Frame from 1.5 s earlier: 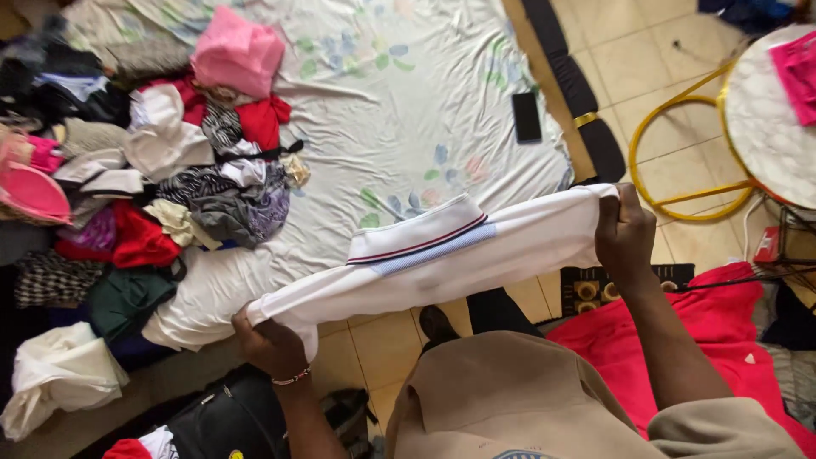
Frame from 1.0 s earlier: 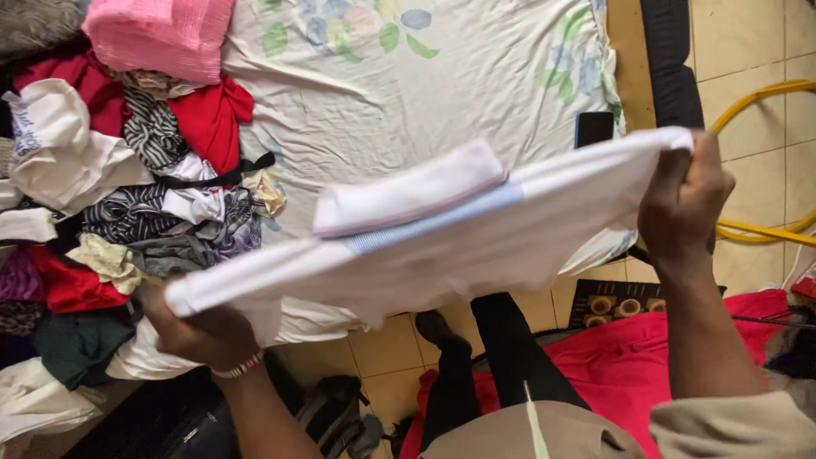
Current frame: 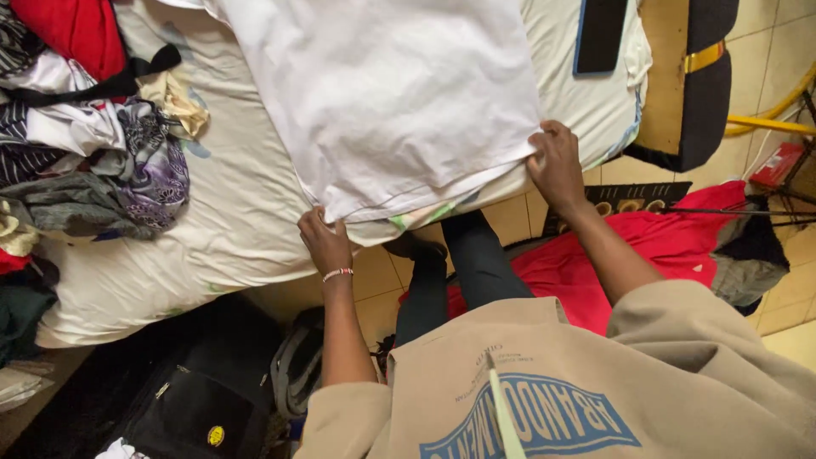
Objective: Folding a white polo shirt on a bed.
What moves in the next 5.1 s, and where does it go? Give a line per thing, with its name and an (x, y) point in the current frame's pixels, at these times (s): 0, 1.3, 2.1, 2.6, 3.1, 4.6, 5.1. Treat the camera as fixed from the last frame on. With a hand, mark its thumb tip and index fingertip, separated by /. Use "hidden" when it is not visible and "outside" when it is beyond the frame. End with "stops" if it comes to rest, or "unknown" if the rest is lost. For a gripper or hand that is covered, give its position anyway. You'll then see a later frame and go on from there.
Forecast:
white polo shirt: (389, 83) (396, 84) (385, 55) outside outside outside outside
left hand: (340, 221)/(321, 207) (327, 217)/(322, 208) (315, 227)/(306, 218) (420, 44)/(421, 33) outside outside unknown
right hand: (528, 161)/(532, 143) (549, 136)/(547, 128) (580, 138)/(570, 144) outside outside outside outside

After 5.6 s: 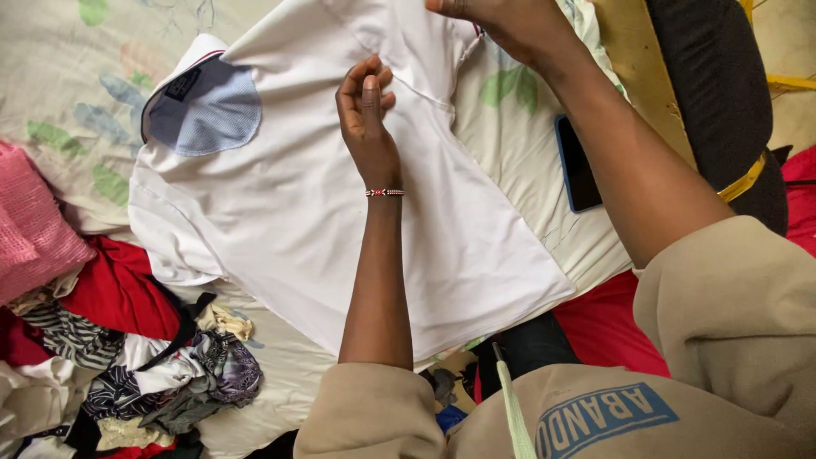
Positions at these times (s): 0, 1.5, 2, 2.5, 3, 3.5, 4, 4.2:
white polo shirt: (331, 185) (322, 182) (323, 180) (320, 173) (327, 169) (324, 179) (320, 179) (315, 177)
left hand: (367, 79)/(366, 61) (293, 38)/outside (286, 41)/outside (283, 38)/outside (284, 40)/outside (281, 44)/outside (298, 32)/outside (428, 28)/outside
right hand: outside/(464, 7) outside (418, 24)/(411, 15) outside outside (430, 3)/outside (444, 62)/(442, 47) (424, 86)/(426, 64)

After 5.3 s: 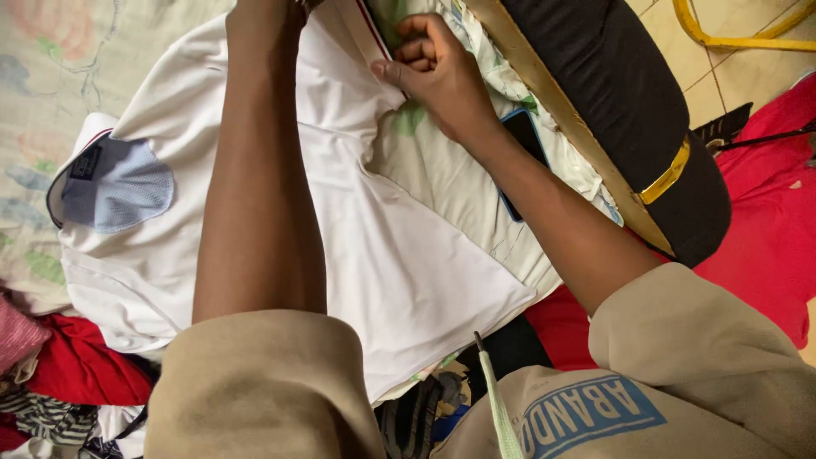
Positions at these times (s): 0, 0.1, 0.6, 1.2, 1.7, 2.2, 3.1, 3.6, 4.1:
white polo shirt: (334, 217) (340, 219) (280, 215) (326, 237) (309, 267) (315, 282) (269, 295) (293, 260) (272, 289)
right hand: (376, 67)/(395, 35) (368, 54)/(385, 15) (290, 82)/(299, 44) (337, 158)/(329, 141) (364, 326)/(363, 317) (216, 307)/(197, 301) (173, 339)/(181, 330) (160, 337)/(156, 318) (172, 266)/(161, 254)

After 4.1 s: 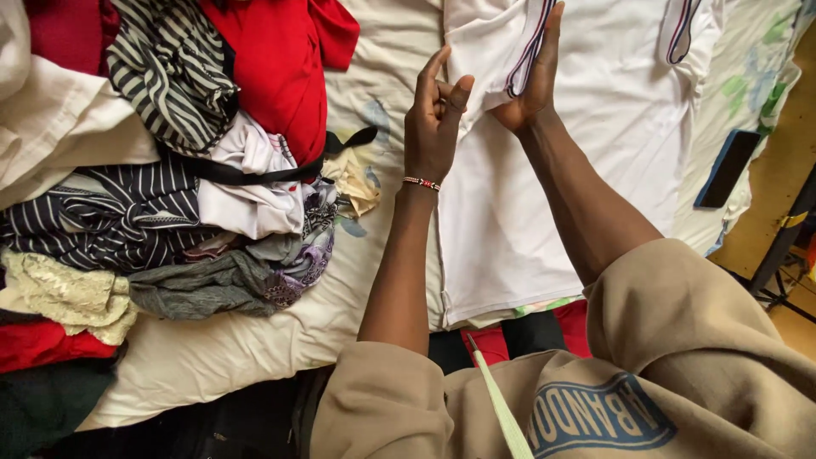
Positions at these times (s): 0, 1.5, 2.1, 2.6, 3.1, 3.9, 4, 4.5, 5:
white polo shirt: (587, 121) (582, 160) (559, 160) (555, 165) (560, 149) (582, 98) (583, 99) (591, 128) (555, 143)
left hand: (469, 83)/(447, 46) (450, 31)/(432, 37) outside (510, 79)/(491, 66) (532, 287)/(522, 290) (679, 6)/outside outside (596, 15)/(582, 21) (606, 198)/(592, 193)
right hand: (557, 8)/outside (461, 264)/(474, 261) (521, 284)/(519, 270) (518, 306)/(525, 312) (612, 260)/(605, 261) (655, 222)/(652, 215) (652, 229)/(650, 220) (636, 266)/(630, 246) (622, 284)/(612, 271)

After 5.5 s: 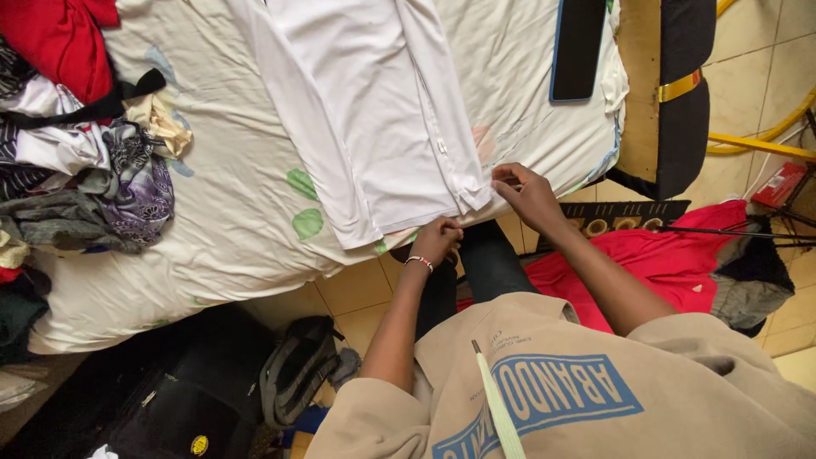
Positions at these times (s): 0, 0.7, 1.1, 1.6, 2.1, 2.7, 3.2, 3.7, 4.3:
white polo shirt: (363, 96) (365, 91) (375, 92) (375, 101) (374, 117) (394, 177) (380, 116) (367, 88) (355, 61)
left hand: (458, 229)/(459, 228) (470, 183)/(461, 180) (475, 206)/(465, 208) (447, 233)/(442, 231) (363, 248)/(358, 225) (377, 319)/(377, 311) (325, 216)/(336, 213) (298, 61)/(294, 52) (263, 28)/(246, 14)
right hand: (497, 184)/(497, 173) (487, 233)/(489, 226) (491, 189)/(491, 180) (499, 201)/(505, 195) (476, 216)/(468, 200) (502, 282)/(499, 274) (489, 175)/(477, 169) (411, 9)/outside outside

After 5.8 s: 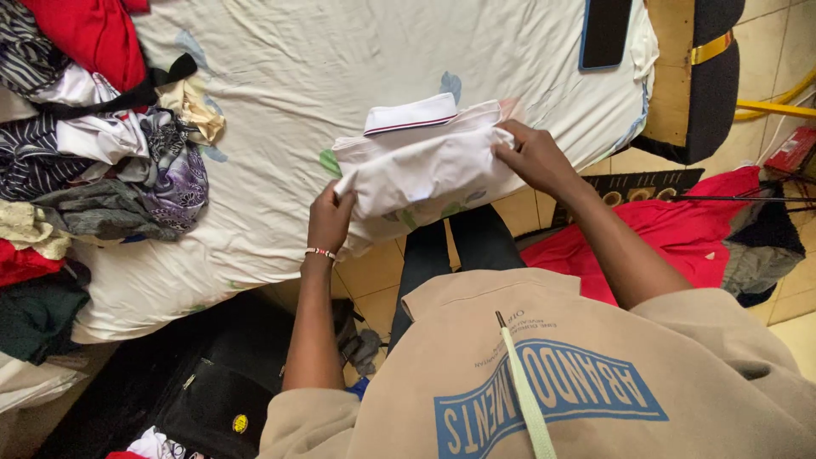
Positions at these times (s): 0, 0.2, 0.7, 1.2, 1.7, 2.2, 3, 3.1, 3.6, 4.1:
white polo shirt: (421, 159) (419, 151) (415, 140) (405, 152) (435, 145) (427, 123) (423, 131) (424, 131) (436, 146) (581, 158)
left hand: (356, 192)/(355, 191) (344, 148)/(341, 150) (400, 161)/(378, 128) (363, 196)/(372, 157) (367, 169)/(365, 139) (367, 144)/(363, 139) (357, 156)/(354, 159) (356, 153)/(356, 159) (402, 158)/(371, 152) (592, 202)/(576, 153)
right hand: (493, 150)/(493, 134) (487, 112)/(489, 101) (437, 145)/(431, 113) (463, 191)/(445, 147) (493, 112)/(498, 86) (491, 99)/(499, 91) (470, 122)/(476, 96) (490, 108)/(511, 82) (484, 149)/(505, 127) (609, 179)/(595, 133)

